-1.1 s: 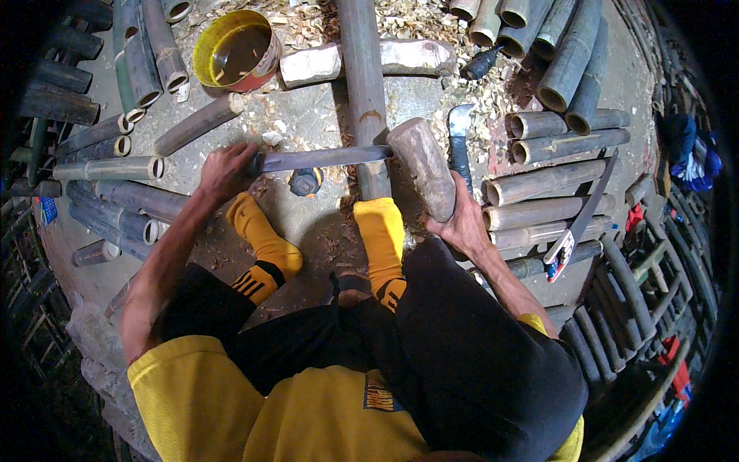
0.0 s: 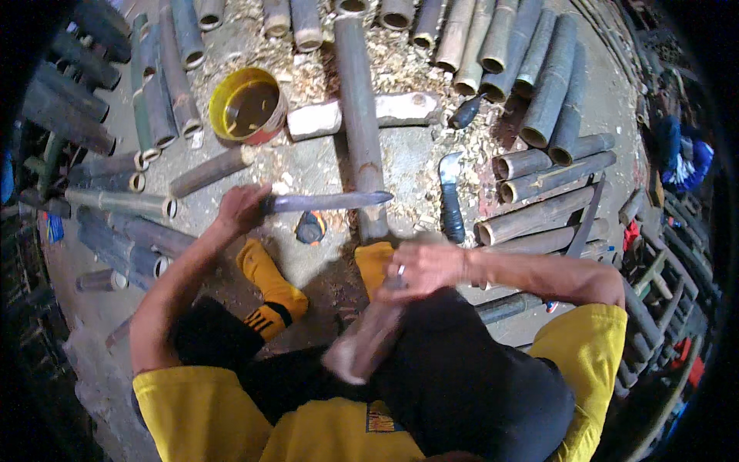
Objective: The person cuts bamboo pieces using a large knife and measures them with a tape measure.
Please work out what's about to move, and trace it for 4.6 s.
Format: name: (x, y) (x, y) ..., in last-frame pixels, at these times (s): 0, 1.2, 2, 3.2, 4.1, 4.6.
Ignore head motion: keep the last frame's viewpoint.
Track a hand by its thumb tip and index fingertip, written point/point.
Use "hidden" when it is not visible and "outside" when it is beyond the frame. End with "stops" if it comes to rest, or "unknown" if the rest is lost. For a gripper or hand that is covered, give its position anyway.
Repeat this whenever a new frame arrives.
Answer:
large knife with blue handle: (316, 202) (309, 193) (213, 139) (309, 163) stops
thick wooden mallet: (372, 333) (374, 212) (445, 271) (461, 209) (390, 145) (397, 159)
left hand: (261, 207)/(265, 193) (266, 203)/(268, 183) (172, 178)/(170, 157) (255, 181)/(254, 162) (272, 181)/(268, 158) (263, 178)/(259, 167)
right hand: (411, 259)/(377, 252) (414, 241)/(392, 211) (445, 316)/(465, 296) (447, 243)/(483, 196) (403, 177)/(412, 116) (407, 195)/(416, 145)

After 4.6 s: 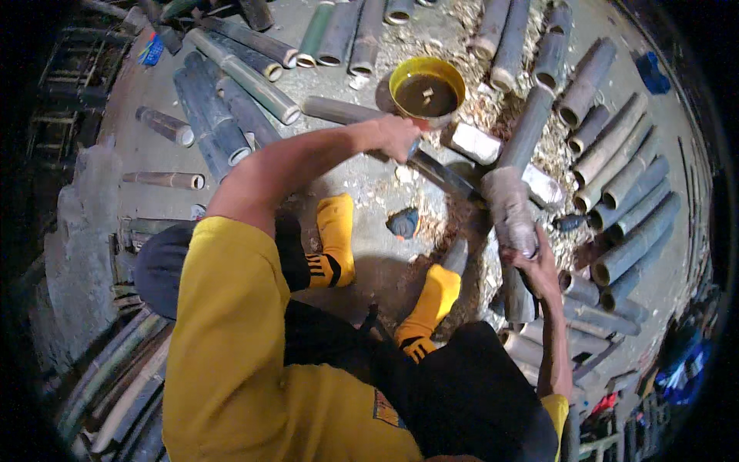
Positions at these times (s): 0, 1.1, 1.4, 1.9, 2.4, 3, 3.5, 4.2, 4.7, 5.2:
large knife with blue handle: (436, 171) (422, 187) (424, 218) (425, 207) (427, 201) (429, 197) (453, 116) (434, 177) (432, 188) (429, 198)
thick wooden mallet: (513, 222) (508, 316) (508, 312) (500, 310) (423, 304) (460, 256) (558, 261) (520, 255) (533, 281) (496, 285)
left hand: (398, 155)/(399, 144) (377, 181)/(382, 161) (372, 194)/(387, 176) (380, 182)/(388, 169) (382, 173)/(393, 160) (385, 171)/(397, 157) (404, 145)/(409, 134) (393, 164)/(392, 144) (389, 168)/(395, 154) (387, 167)/(404, 157)
right hand: (506, 254)/(529, 221) (486, 336)/(516, 325) (486, 332)/(517, 320) (477, 338)/(511, 320) (477, 301)/(470, 273) (484, 294)/(486, 258) (532, 291)/(573, 272) (509, 287)/(543, 254) (516, 301)/(544, 288) (486, 318)/(524, 289)

